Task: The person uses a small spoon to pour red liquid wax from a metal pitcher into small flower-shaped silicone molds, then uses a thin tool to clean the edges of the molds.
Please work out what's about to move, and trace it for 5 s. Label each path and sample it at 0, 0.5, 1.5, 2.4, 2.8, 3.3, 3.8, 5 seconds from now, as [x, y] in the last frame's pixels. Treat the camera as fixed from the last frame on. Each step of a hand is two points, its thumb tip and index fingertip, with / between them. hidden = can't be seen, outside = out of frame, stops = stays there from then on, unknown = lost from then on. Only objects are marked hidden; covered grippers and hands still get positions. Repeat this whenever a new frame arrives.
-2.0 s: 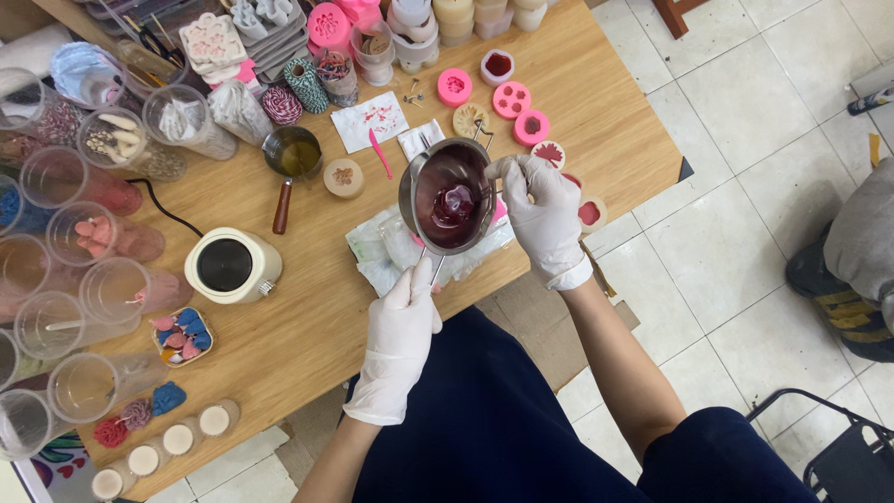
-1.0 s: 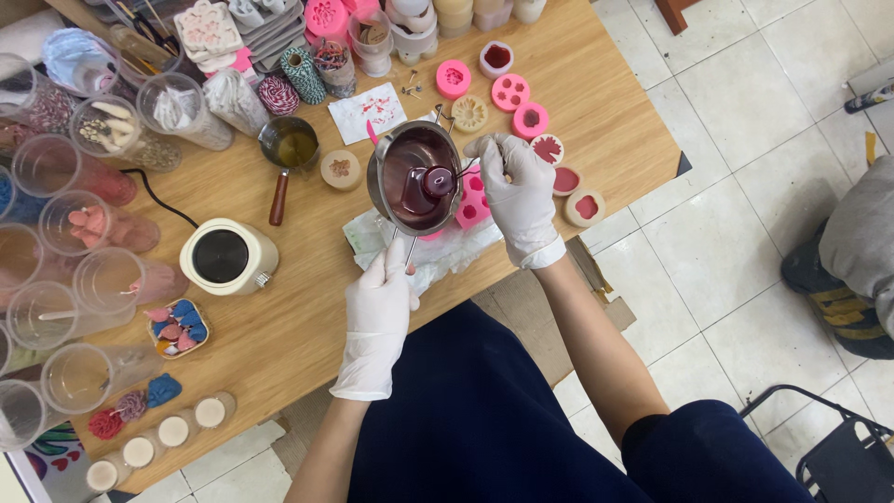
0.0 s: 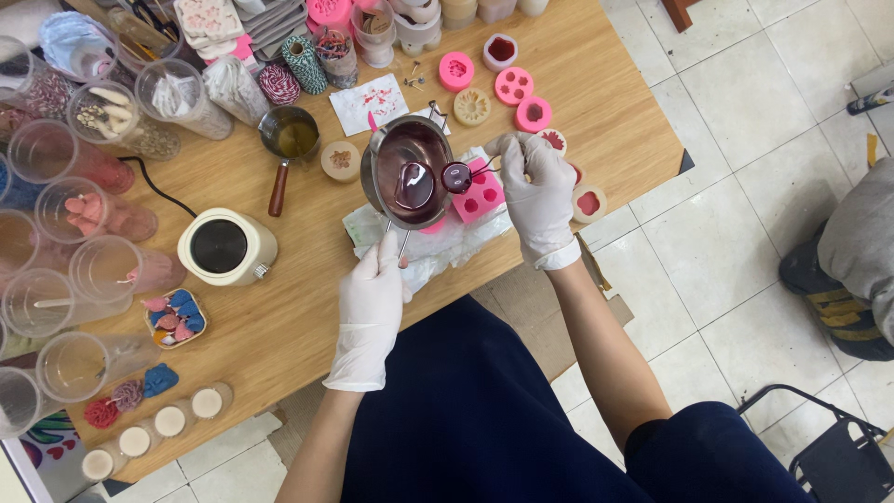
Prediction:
small metal spoon: [460, 176] [470, 178] [469, 173] [443, 163] [433, 170] [440, 177] [467, 175] [466, 169]
left hand: [393, 241]/[405, 244] [385, 238]/[402, 265] [382, 236]/[398, 264] [392, 245]/[407, 246] [404, 249]/[414, 245] [405, 246]/[415, 240] [384, 237]/[400, 258] [383, 236]/[399, 257]
right hand: [509, 142]/[497, 149] [517, 148]/[509, 154] [498, 171]/[487, 173] [486, 146]/[477, 145] [459, 159]/[453, 158] [494, 137]/[480, 147] [520, 144]/[509, 150] [510, 152]/[506, 156]

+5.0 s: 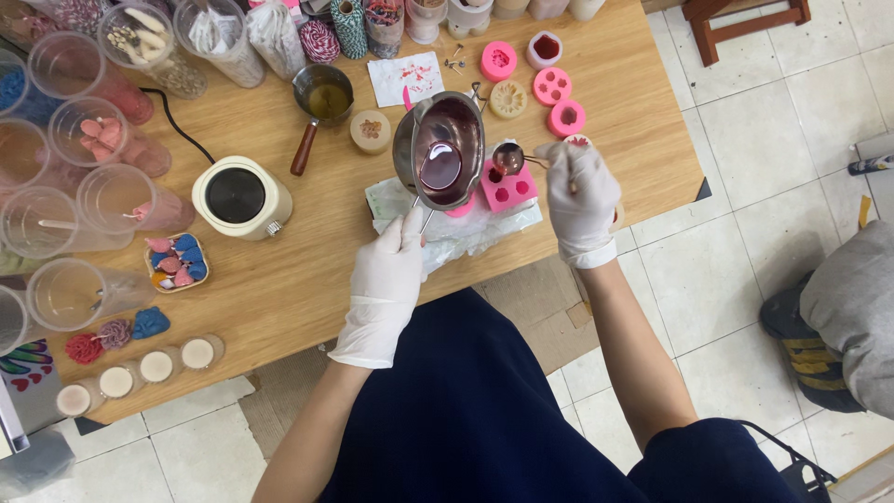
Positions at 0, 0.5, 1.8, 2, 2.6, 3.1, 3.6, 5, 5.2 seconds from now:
steel pouring pitcher: [440, 151] [470, 159] [435, 154] [434, 153] [448, 149] [496, 156] [508, 158] [452, 140] [453, 139]
small metal spoon: [510, 158] [487, 152] [509, 165] [509, 163] [508, 153] [503, 151] [517, 160] [535, 153] [533, 152]
left hand: [417, 211]/[426, 236] [446, 227]/[450, 229] [414, 213]/[417, 239] [414, 213]/[418, 241] [425, 210]/[425, 220] [470, 218]/[469, 237] [480, 219]/[480, 227] [430, 199]/[429, 212] [432, 200]/[432, 217]
right hand: [557, 148]/[553, 151] [521, 152]/[526, 147] [554, 161]/[547, 161] [546, 165]/[542, 164] [581, 135]/[565, 139] [542, 151]/[543, 149] [582, 132]/[569, 139] [569, 145]/[569, 140] [554, 158]/[553, 155]

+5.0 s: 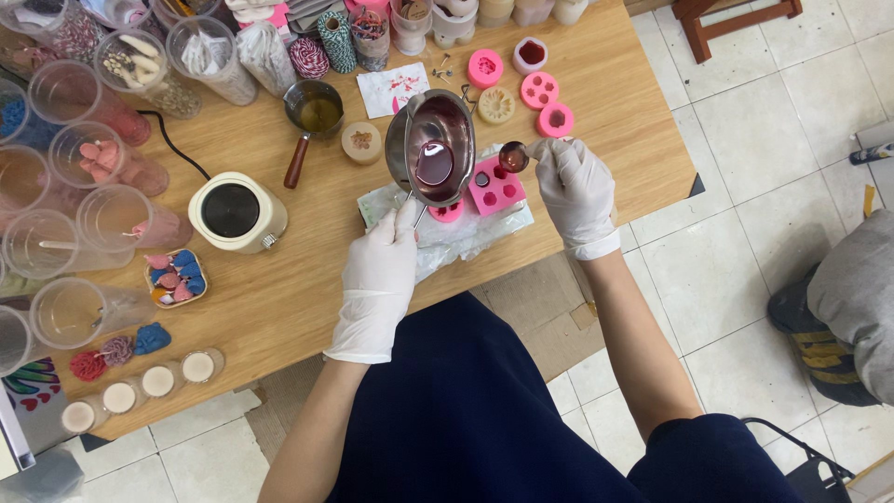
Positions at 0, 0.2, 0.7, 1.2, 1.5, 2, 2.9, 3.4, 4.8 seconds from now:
steel pouring pitcher: [432, 148] [432, 147] [451, 150] [481, 156] [486, 160] [475, 158] [424, 140] [426, 140] [471, 157]
small metal spoon: [514, 156] [512, 156] [511, 148] [492, 153] [490, 165] [494, 164] [511, 160] [507, 158] [490, 163]
left hand: [413, 207]/[414, 219] [414, 207]/[417, 224] [431, 210]/[432, 221] [456, 217]/[452, 229] [461, 219]/[457, 222] [455, 214]/[455, 227] [404, 197]/[411, 219] [407, 198]/[405, 200] [448, 216]/[447, 221]
right hand: [547, 148]/[546, 142] [534, 161]/[531, 158] [577, 118]/[566, 122] [528, 145]/[530, 140] [542, 133]/[532, 136] [562, 126]/[542, 136] [553, 136]/[548, 140] [532, 157]/[524, 157] [552, 125]/[538, 135]

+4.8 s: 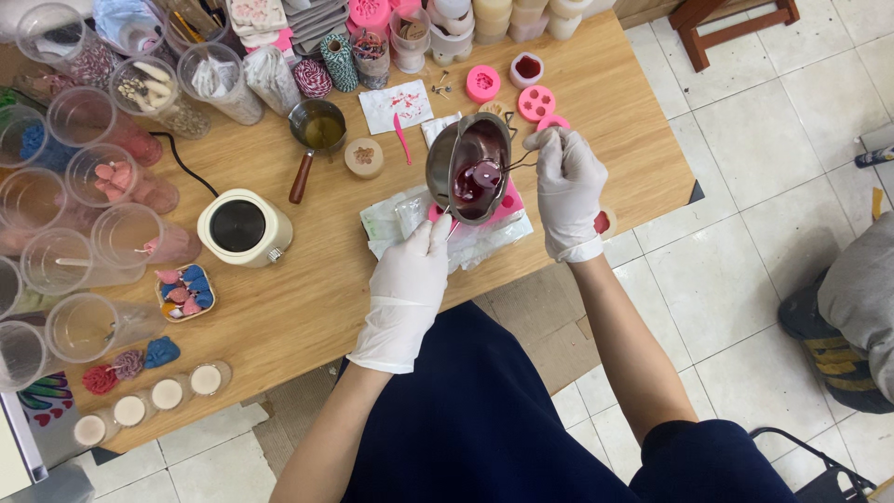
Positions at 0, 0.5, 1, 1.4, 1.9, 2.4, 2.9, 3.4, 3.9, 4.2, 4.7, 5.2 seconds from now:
steel pouring pitcher: [469, 168] [435, 161] [434, 164] [433, 164] [437, 162] [477, 171] [481, 170] [445, 165] [431, 163] [432, 164] [444, 168] [464, 176]
small metal spoon: [489, 173] [507, 174] [509, 172] [510, 169] [506, 171] [491, 162] [493, 171] [513, 166] [509, 170] [508, 169] [488, 162] [468, 183]
left hand: [448, 225]/[448, 230] [417, 217]/[415, 217] [416, 219]/[408, 222] [415, 217]/[406, 220] [418, 215]/[413, 215] [453, 224]/[451, 231] [461, 224]/[455, 231] [428, 216]/[424, 221] [414, 216]/[410, 219] [414, 215]/[409, 220] [424, 218]/[424, 220] [444, 237]/[434, 241]
right hand: [548, 135]/[535, 145] [562, 141]/[549, 150] [551, 149]/[543, 150] [540, 153]/[540, 152] [518, 175]/[517, 175] [523, 151]/[524, 149] [536, 143]/[531, 145] [576, 135]/[563, 142] [539, 160]/[536, 157] [532, 167]/[527, 167] [556, 127]/[540, 132] [515, 156]/[507, 160]

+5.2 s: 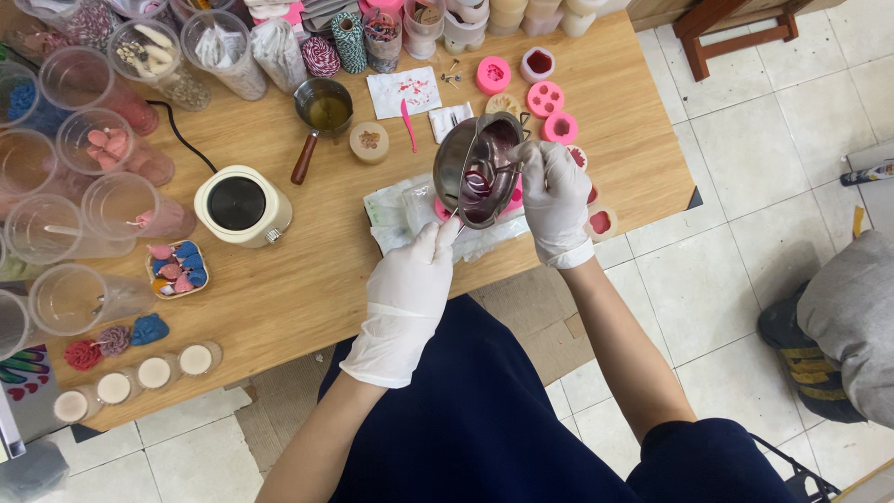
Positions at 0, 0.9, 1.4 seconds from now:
steel pouring pitcher: [478, 169] [477, 172] [446, 164]
small metal spoon: [481, 176] [488, 182] [501, 187]
left hand: [455, 229]/[442, 233] [451, 228]/[446, 231] [424, 219]/[411, 221]
right hand: [530, 151]/[522, 155] [542, 147]/[530, 156] [564, 154]/[550, 162]

